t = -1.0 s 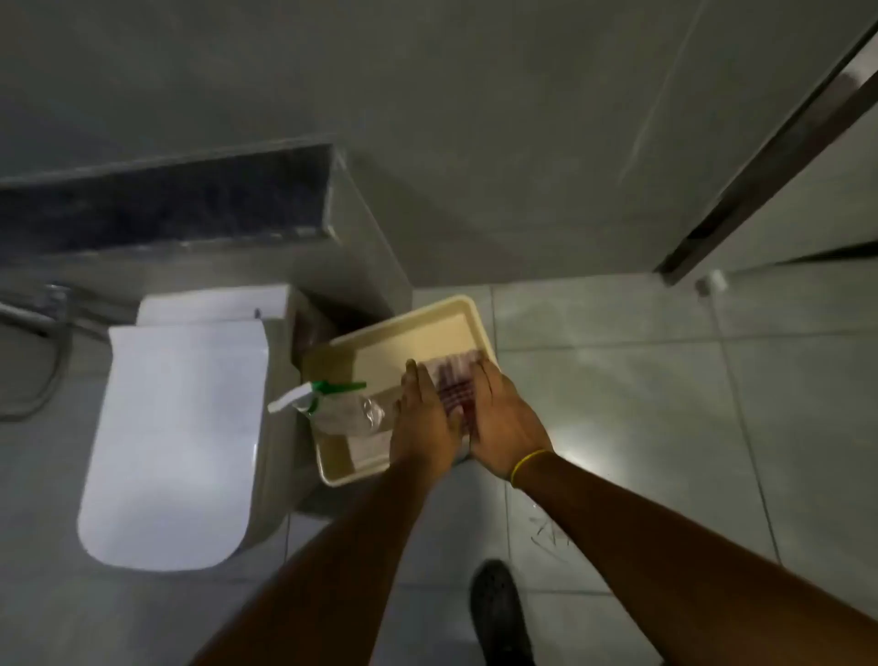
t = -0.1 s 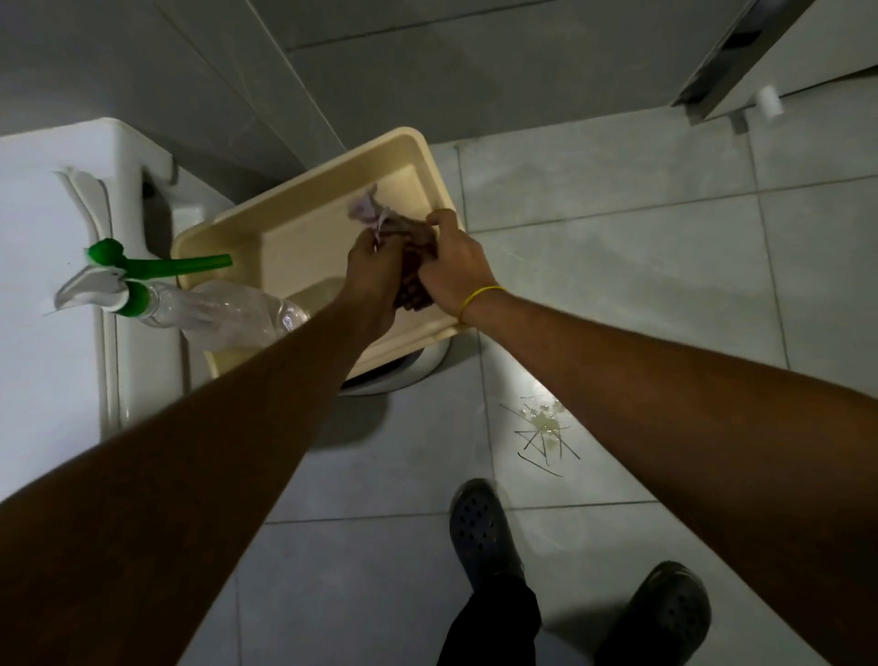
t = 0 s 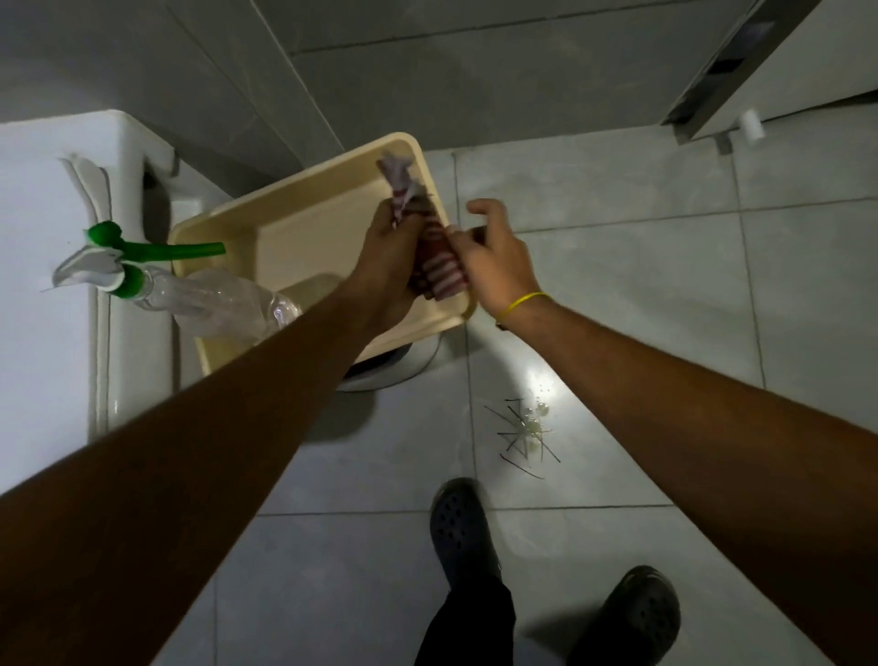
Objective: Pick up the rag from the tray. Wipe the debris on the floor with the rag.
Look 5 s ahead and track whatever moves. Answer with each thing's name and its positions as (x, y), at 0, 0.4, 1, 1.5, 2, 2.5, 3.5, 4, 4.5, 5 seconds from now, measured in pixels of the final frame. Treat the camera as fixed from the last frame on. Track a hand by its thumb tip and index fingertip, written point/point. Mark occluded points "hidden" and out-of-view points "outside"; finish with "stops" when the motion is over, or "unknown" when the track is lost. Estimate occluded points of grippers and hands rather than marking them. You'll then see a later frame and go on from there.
red and white checked rag: (429, 243) (573, 403) (558, 455) (567, 479) (551, 480) (548, 419) (534, 468) (534, 374) (601, 469) (504, 440)
debris of thin dark sticks and crumbs: (527, 433) (527, 433) (527, 433) (527, 433) (527, 433) (512, 447) hidden hidden hidden hidden
left hand: (421, 222)/(430, 210) (547, 399)/(544, 382) (514, 480)/(492, 444) (513, 480)/(490, 444) (511, 478)/(485, 441) (513, 480)/(487, 443) (505, 468)/(474, 438) (503, 464)/(473, 436) (499, 462)/(472, 435) (494, 458)/(470, 436)
right hand: (452, 234)/(468, 213) (595, 405)/(604, 354) (520, 473)/(544, 434) (536, 511)/(554, 468) (524, 515)/(530, 473) (517, 446)/(534, 408) (517, 510)/(518, 469) (511, 392)/(528, 359) (578, 487)/(591, 449) (497, 472)/(494, 435)

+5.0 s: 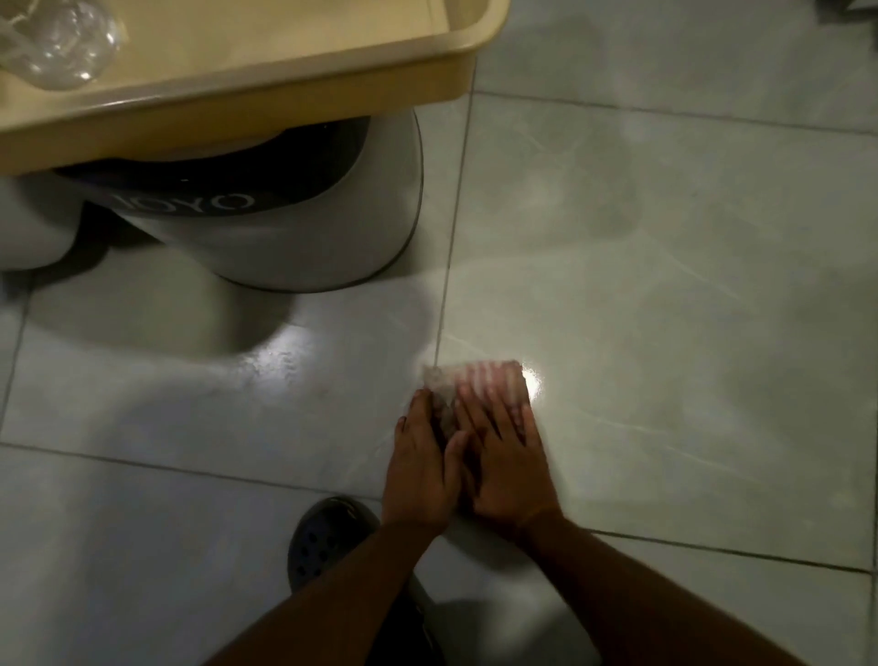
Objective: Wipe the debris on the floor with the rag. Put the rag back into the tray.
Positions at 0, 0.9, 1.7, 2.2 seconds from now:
red and white checked rag: (479, 404) (517, 487) (532, 364) outside
left hand: (458, 426)/(427, 387) (473, 431)/(429, 387) (518, 342)/(510, 346) outside
right hand: (458, 452)/(463, 394) (504, 539)/(503, 477) (554, 352)/(542, 363) outside

